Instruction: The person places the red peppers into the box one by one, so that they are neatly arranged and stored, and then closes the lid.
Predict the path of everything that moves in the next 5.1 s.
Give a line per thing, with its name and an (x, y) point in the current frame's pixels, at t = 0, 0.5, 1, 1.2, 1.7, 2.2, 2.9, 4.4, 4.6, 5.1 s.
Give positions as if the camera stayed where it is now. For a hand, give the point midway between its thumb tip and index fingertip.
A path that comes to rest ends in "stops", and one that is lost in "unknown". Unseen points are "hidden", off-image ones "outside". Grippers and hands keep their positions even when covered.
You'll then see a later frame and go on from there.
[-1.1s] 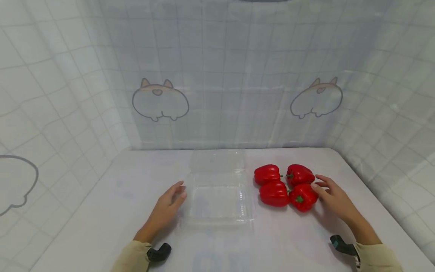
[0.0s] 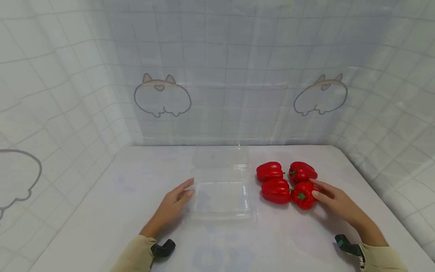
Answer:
red bell pepper: (304, 195) (306, 194) (308, 186) (309, 185) (307, 185) (308, 184) (311, 177) (291, 163) (286, 163) (277, 162)
right hand: (307, 187) (307, 190) (314, 186) (314, 186) (312, 185) (313, 183) (313, 176) (294, 159) (288, 157) (280, 155)

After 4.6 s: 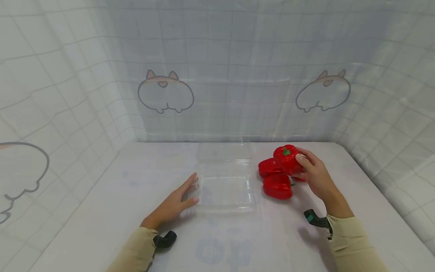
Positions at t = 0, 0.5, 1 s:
red bell pepper: (287, 159) (279, 157) (267, 160)
right hand: (290, 153) (282, 150) (267, 157)

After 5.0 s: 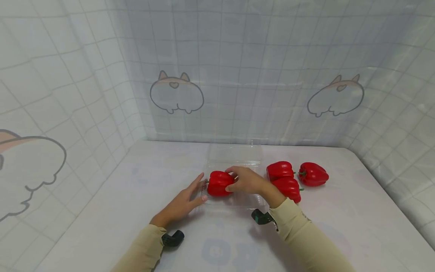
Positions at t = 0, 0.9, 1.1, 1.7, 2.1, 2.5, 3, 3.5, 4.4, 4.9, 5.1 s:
right hand: (220, 183) (219, 181) (218, 180) (220, 179) (228, 175) (241, 173) (266, 176) (283, 173) (287, 187) stops

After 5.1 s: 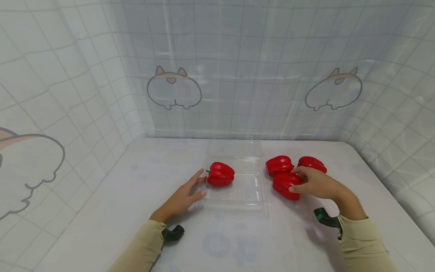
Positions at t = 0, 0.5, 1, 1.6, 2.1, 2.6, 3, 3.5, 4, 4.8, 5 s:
red bell pepper: (287, 186) (288, 181) (285, 172) (278, 169) (277, 166) (275, 166) (271, 167) (266, 166) (263, 165) (254, 168) (253, 167)
right hand: (286, 184) (289, 177) (286, 168) (278, 161) (277, 158) (277, 158) (274, 160) (267, 158) (264, 158) (250, 163) (248, 162)

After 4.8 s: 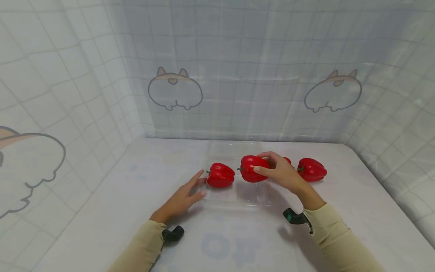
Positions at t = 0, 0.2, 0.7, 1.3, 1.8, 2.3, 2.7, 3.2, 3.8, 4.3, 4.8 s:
red bell pepper: (255, 168) (255, 168) (252, 173) (251, 172) (250, 175) stops
right hand: (251, 164) (248, 163) (243, 172) (243, 172) (242, 176) (242, 175) (242, 175) (241, 177) (243, 177) (242, 178) (251, 169)

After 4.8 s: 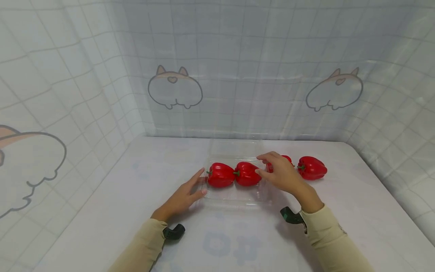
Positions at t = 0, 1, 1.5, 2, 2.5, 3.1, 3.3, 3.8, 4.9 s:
red bell pepper: (312, 168) (312, 168) (311, 168) (311, 168) (313, 164) (312, 161) (314, 162) (312, 163) (308, 152)
right hand: (251, 168) (305, 155) (305, 160) (305, 163) (312, 158) (315, 154) (319, 153) (320, 154) (314, 145)

